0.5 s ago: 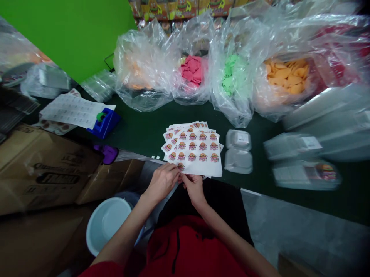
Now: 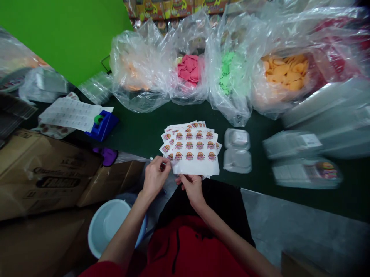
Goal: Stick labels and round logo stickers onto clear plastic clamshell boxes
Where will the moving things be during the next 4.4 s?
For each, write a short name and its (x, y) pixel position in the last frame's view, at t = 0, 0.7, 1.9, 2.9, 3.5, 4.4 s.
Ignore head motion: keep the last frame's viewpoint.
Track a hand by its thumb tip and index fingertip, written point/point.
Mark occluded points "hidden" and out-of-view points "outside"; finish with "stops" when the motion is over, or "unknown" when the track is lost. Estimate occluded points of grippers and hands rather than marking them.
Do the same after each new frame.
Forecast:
clear plastic clamshell box: (237, 150) (237, 150) (237, 150) (238, 146) (235, 144) (316, 157)
round burger logo sticker: (163, 165) (200, 180) (246, 153) (241, 155) (242, 156) (330, 168)
left hand: (168, 163)/(169, 166) (200, 179)/(202, 176) (254, 149)/(248, 152) (245, 149)/(246, 145) (210, 150)/(206, 142) (181, 152)/(179, 147)
right hand: (178, 173)/(176, 177) (204, 184)/(196, 184) (269, 175)/(263, 168) (253, 167)/(243, 158) (231, 158)/(253, 140) (316, 173)/(347, 152)

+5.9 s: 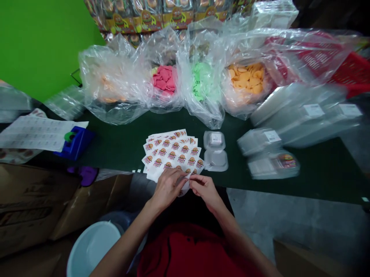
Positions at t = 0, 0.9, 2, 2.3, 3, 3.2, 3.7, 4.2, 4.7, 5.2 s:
sheet of burger logo stickers: (172, 162) (168, 160) (166, 156) (166, 156) (166, 156) (166, 156) (166, 156) (165, 158) (167, 158) (174, 166)
clear plastic clamshell box: (215, 151) (215, 151) (215, 151) (215, 151) (216, 148) (216, 148) (217, 147) (289, 148) (279, 147) (279, 147)
round burger logo sticker: (187, 174) (172, 164) (222, 156) (223, 155) (219, 155) (220, 156) (225, 156) (294, 160) (287, 159) (287, 159)
left hand: (186, 179)/(188, 177) (168, 162)/(170, 164) (224, 150)/(221, 154) (225, 150)/(222, 154) (222, 152)/(220, 151) (216, 147)/(215, 136) (191, 160)/(190, 158) (195, 159)/(194, 158) (176, 160)/(180, 152) (179, 170)/(184, 163)
right hand: (188, 181)/(186, 181) (193, 173)/(191, 172) (237, 178)/(229, 170) (244, 176)/(235, 171) (225, 167)/(217, 157) (222, 165)/(220, 154) (214, 161)/(232, 144) (283, 169)/(299, 143) (259, 182)/(253, 176) (192, 191)/(192, 196)

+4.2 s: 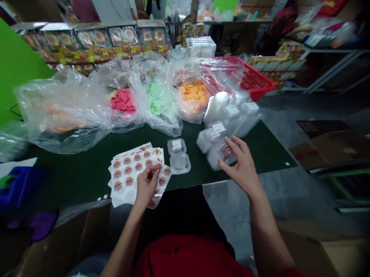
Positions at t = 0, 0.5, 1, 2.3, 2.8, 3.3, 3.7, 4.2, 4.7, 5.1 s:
sheet of burger logo stickers: (133, 178) (137, 177) (145, 182) (146, 181) (142, 177) stops
round burger logo sticker: hidden hidden (149, 187) (138, 184) (157, 192) (170, 186) (185, 173) (189, 166) (182, 160) (181, 159)
left hand: (159, 170)/(160, 170) (143, 177)/(147, 168) (146, 186)/(151, 177) (139, 184)/(142, 185) (152, 195)/(156, 190) (169, 180)/(171, 182) (184, 166)/(184, 164) (185, 163)/(185, 167) (180, 156)/(178, 160) (179, 155)/(178, 160)
right hand: (220, 160)/(224, 139) (206, 176)/(203, 172) (160, 202)/(163, 207) (148, 194)/(149, 190) (159, 191)/(158, 192) (172, 189)/(168, 192) (186, 177)/(182, 177) (191, 171)/(187, 164) (199, 169)/(195, 166) (195, 168)/(191, 165)

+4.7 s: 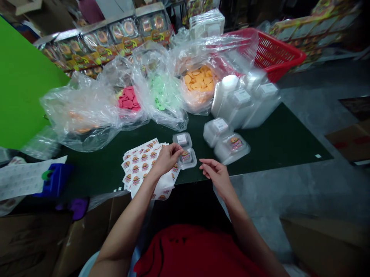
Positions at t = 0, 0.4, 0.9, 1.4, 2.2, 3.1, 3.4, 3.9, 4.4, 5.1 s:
clear plastic clamshell box: (184, 150) (184, 150) (184, 150) (184, 150) (231, 133) (228, 135) stops
round burger logo sticker: (185, 155) (185, 154) (186, 156) (188, 157) (237, 144) stops
round burger logo sticker: hidden hidden hidden hidden hidden hidden hidden hidden (159, 167) (146, 166)
left hand: (183, 151)/(181, 155) (183, 150)/(182, 154) (180, 150)/(175, 145) (162, 164)/(160, 161) (163, 165)/(163, 165) (143, 183)/(148, 172) (142, 180)/(147, 171) (157, 169)/(161, 169) (156, 169)/(159, 169) (142, 163)/(144, 162)
right hand: (202, 165)/(200, 161) (199, 163)/(195, 160) (190, 164)/(184, 156) (179, 164)/(190, 143) (224, 148)/(231, 129) (163, 177)/(168, 174) (157, 175)/(162, 177) (157, 173)/(158, 176) (157, 170)/(159, 176) (158, 169)/(161, 166)

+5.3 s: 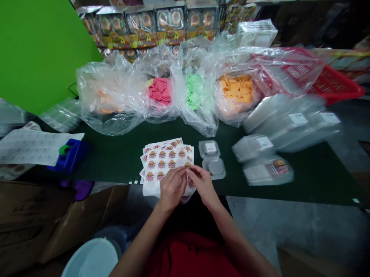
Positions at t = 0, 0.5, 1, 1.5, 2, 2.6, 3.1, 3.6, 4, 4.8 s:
sheet of burger logo stickers: (165, 172) (165, 172) (165, 172) (165, 172) (165, 172) (165, 172) (165, 172) (162, 173) (163, 171) (161, 164)
clear plastic clamshell box: (212, 159) (212, 159) (212, 159) (212, 159) (211, 157) (209, 154) (210, 154) (274, 155) stops
round burger logo sticker: (187, 168) (194, 176) (211, 163) (212, 164) (212, 165) (210, 160) (221, 163) (282, 167) stops
left hand: (184, 175)/(189, 172) (195, 172)/(196, 174) (215, 159)/(213, 162) (220, 159)/(219, 154) (217, 159)/(219, 155) (207, 155)/(205, 148) (193, 162)/(193, 160) (190, 161)/(190, 159) (167, 167)/(169, 162) (156, 164)/(158, 153)
right hand: (187, 170)/(185, 170) (196, 182)/(192, 183) (240, 176)/(234, 170) (242, 174)/(235, 170) (228, 173)/(221, 164) (214, 166)/(219, 156) (213, 167)/(222, 151) (274, 176)/(287, 152) (273, 178)/(281, 160) (184, 181)/(179, 162)

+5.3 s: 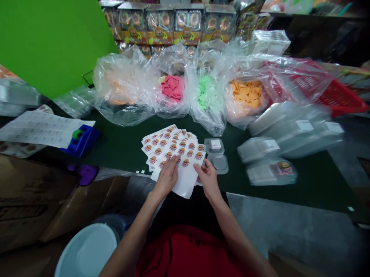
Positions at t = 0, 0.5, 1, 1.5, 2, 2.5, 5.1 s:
sheet of burger logo stickers: (178, 168) (177, 164) (177, 165) (176, 160) stops
clear plastic clamshell box: (216, 155) (216, 155) (216, 155) (216, 155) (216, 155) (215, 156) (223, 162)
round burger logo sticker: (186, 163) (185, 164) (181, 161) (182, 161) (215, 178) (215, 149) (235, 171)
left hand: (176, 167)/(181, 157) (186, 169)/(187, 165) (182, 164)/(183, 166) (183, 168)/(185, 167) (215, 175)/(216, 175) (217, 147)/(214, 149) unknown
right hand: (194, 164)/(196, 157) (189, 171)/(187, 171) (189, 177)/(187, 168) (204, 179)/(202, 172) (219, 181)/(214, 181) (219, 167)/(218, 157) (225, 175)/(243, 157)

